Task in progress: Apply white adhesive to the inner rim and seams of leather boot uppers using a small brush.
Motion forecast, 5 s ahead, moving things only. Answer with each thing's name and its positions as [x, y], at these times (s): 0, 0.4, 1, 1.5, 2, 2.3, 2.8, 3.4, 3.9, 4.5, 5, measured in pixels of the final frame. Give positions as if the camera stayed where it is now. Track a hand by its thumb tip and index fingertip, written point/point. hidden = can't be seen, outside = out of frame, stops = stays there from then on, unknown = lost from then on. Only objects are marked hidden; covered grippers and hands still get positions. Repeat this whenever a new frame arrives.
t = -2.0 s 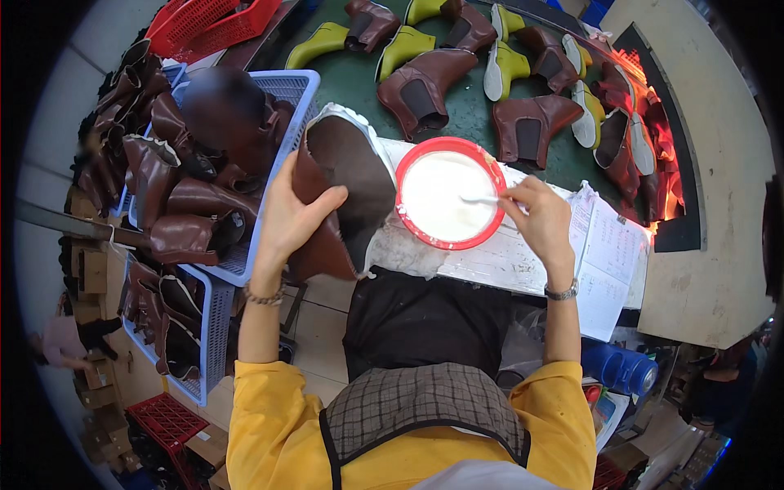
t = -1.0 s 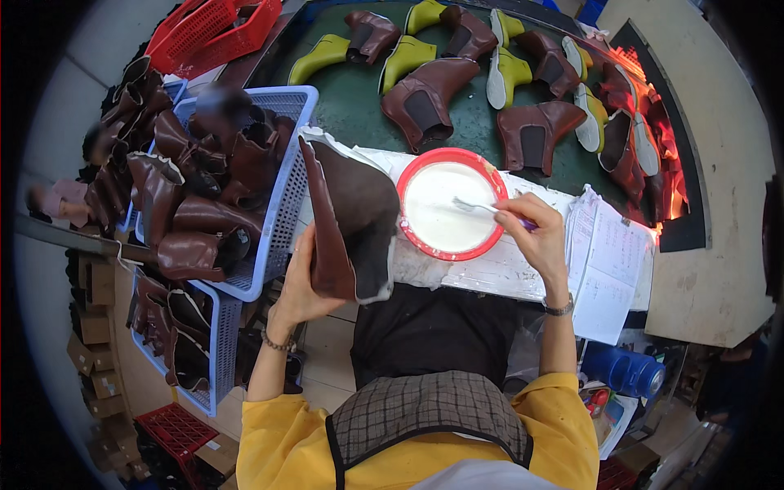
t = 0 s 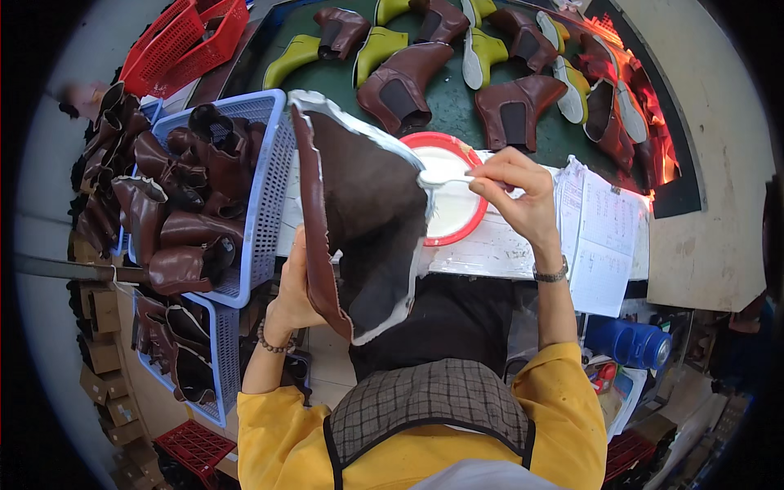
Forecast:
small white glue brush: [461, 181] [438, 220] [443, 219] [481, 196] [460, 193] [434, 175] [414, 168] [526, 148] [520, 153] [525, 151] [525, 140]
brown leather boot upper: [358, 214] [302, 166] [323, 146] [311, 207] [337, 231] [367, 256] [384, 261] [307, 103] [316, 75] [317, 84] [317, 84]
left hand: [355, 316]/[309, 222] [335, 234]/[293, 208] [348, 213]/[287, 170] [261, 282]/[275, 224] [272, 248]/[308, 197] [279, 255]/[323, 205] [287, 243]/[348, 200] [258, 159]/[313, 115] [297, 98]/[305, 92] [319, 108]/[288, 94] [730, 268]/[761, 302]
right hand: [471, 194]/[473, 180] [459, 222]/[462, 206] [462, 227]/[463, 213] [493, 200]/[498, 195] [477, 193]/[478, 182] [460, 179]/[456, 169] [440, 169]/[435, 154] [526, 164]/[518, 166] [520, 167]/[515, 169] [522, 165]/[516, 168] [522, 166]/[515, 174]

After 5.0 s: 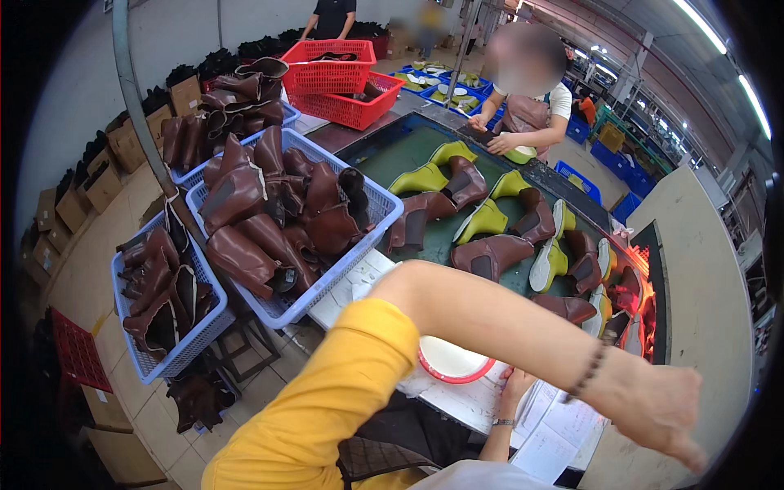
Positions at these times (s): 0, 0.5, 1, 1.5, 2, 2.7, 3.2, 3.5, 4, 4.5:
small white glue brush: [538, 335] [542, 327] [543, 327] [542, 327] [542, 324] [539, 323] [538, 323] [539, 322] [535, 320] [520, 301]
left hand: [657, 434]/[681, 452] [413, 259]/[424, 256] [425, 253]/[423, 245] [426, 251]/[424, 246] [427, 250]/[426, 244] [436, 250]/[432, 240] [435, 217]/[437, 219] [417, 194]/[424, 199] [410, 187]/[418, 191] [479, 257]/[496, 253]
right hand: [527, 353]/[519, 357] [532, 332]/[526, 340] [535, 332]/[527, 342] [535, 330]/[528, 341] [533, 327]/[526, 333] [533, 326]/[527, 335] [529, 328]/[529, 329] [530, 328]/[524, 336] [527, 327]/[521, 335] [509, 307]/[510, 315]

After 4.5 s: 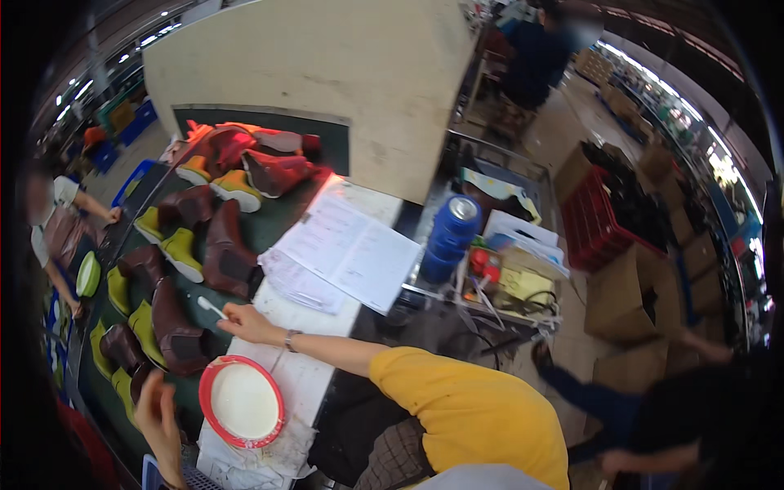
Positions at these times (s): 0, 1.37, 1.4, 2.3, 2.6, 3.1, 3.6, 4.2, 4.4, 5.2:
small white glue brush: [216, 310] [244, 327] [243, 328] [248, 326] [246, 329] [256, 328] [252, 315] [240, 339] [238, 338] [245, 319]
left hand: [163, 392]/[156, 371] [155, 416]/[151, 411] [155, 415]/[150, 412] [153, 417]/[147, 415] [149, 419]/[141, 409] [155, 415]/[151, 416] [150, 408]/[151, 405] unknown
right hand: [221, 323]/[231, 320] [252, 343]/[257, 335] [252, 343]/[258, 336] [254, 343]/[259, 335] [253, 345]/[259, 338] [264, 343]/[269, 339] [263, 330]/[268, 330] [261, 348]/[265, 345] [250, 352]/[256, 344] [262, 336]/[255, 330]

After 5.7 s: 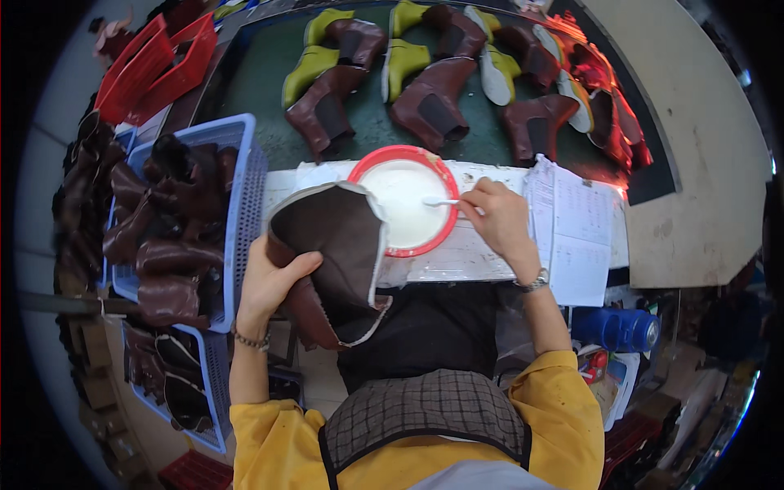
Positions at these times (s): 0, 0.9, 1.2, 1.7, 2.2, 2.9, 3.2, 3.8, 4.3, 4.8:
small white glue brush: [448, 202] [445, 197] [449, 206] [419, 202] [419, 169] [418, 211] [407, 218] [436, 187] [419, 197] [432, 204]
brown leather boot upper: [328, 260] [301, 224] [311, 217] [305, 214] [340, 215] [327, 178] [314, 154] [332, 257] [337, 271] [356, 271]
left hand: [318, 256]/[312, 224] [303, 215]/[271, 180] [328, 279]/[275, 212] [301, 284]/[269, 236] [325, 291]/[284, 244] [320, 254]/[270, 220] [316, 225]/[266, 205] [282, 286]/[254, 233] [270, 296]/[270, 249] [269, 282]/[288, 246]
right hand: [464, 201]/[466, 194] [460, 200]/[463, 194] [461, 204]/[465, 198] [435, 206]/[435, 196] [428, 177]/[429, 167] [432, 207]/[433, 196] [424, 222]/[425, 208] [452, 193]/[454, 184] [438, 198]/[438, 187] [446, 204]/[443, 191]

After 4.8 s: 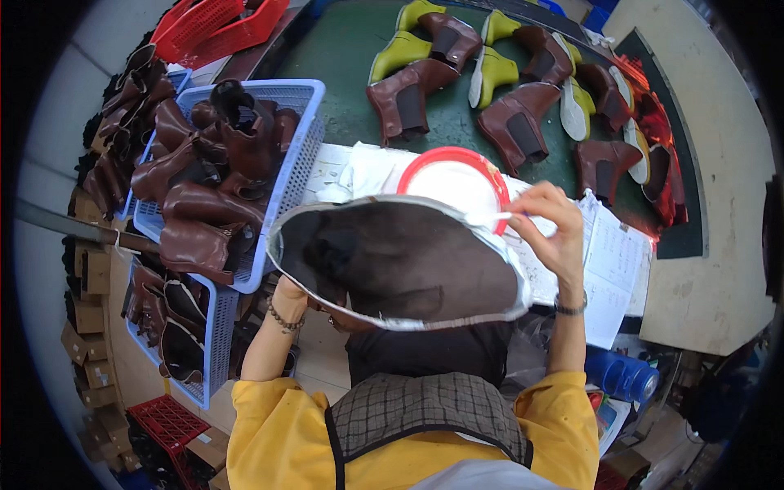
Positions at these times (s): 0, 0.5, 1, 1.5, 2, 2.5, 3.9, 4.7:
small white glue brush: [497, 217] [431, 210] [539, 177] [538, 180] [534, 175] [535, 178] [471, 206] [461, 184]
brown leather boot upper: [394, 263] [445, 303] [377, 86] [368, 37] [370, 46] stops
brown leather boot upper: hidden hidden hidden hidden [164, 363] [177, 331] [362, 252] [368, 196]
left hand: [309, 255]/[335, 223] [369, 319]/[412, 292] [376, 115]/[363, 93] [375, 45]/[364, 22] [158, 299]/[136, 286] [202, 359]/[163, 332] [378, 208]/[385, 202] [351, 153]/[351, 142]
right hand: [510, 220]/[510, 207] [459, 209]/[456, 196] [538, 190]/[531, 194] [538, 196]/[531, 198] [535, 187]/[529, 192] [538, 194]/[531, 197] [487, 212]/[486, 197] [441, 224]/[448, 187]

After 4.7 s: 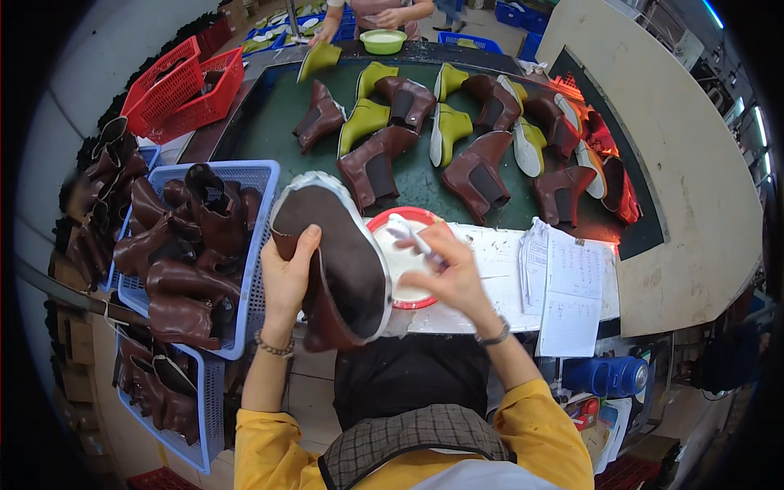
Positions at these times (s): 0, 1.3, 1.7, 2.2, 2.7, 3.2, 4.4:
small white glue brush: [414, 241] [451, 238] [438, 211] [416, 289] [449, 254] [424, 254] [433, 252]
brown leather boot upper: [333, 263] [340, 236] [354, 256] [335, 207] [335, 252] [344, 326] [365, 317]
left hand: [314, 226]/[314, 215] [339, 308]/[301, 266] [348, 346]/[300, 293] [343, 273]/[319, 265] [304, 315]/[252, 260] [285, 334]/[257, 281] [308, 329]/[314, 286]
right hand: [401, 279]/[402, 246] [462, 249]/[466, 243] [459, 222]/[459, 208] [435, 294]/[433, 281] [463, 250]/[464, 247] [445, 258]/[445, 248] [449, 254]/[446, 242]

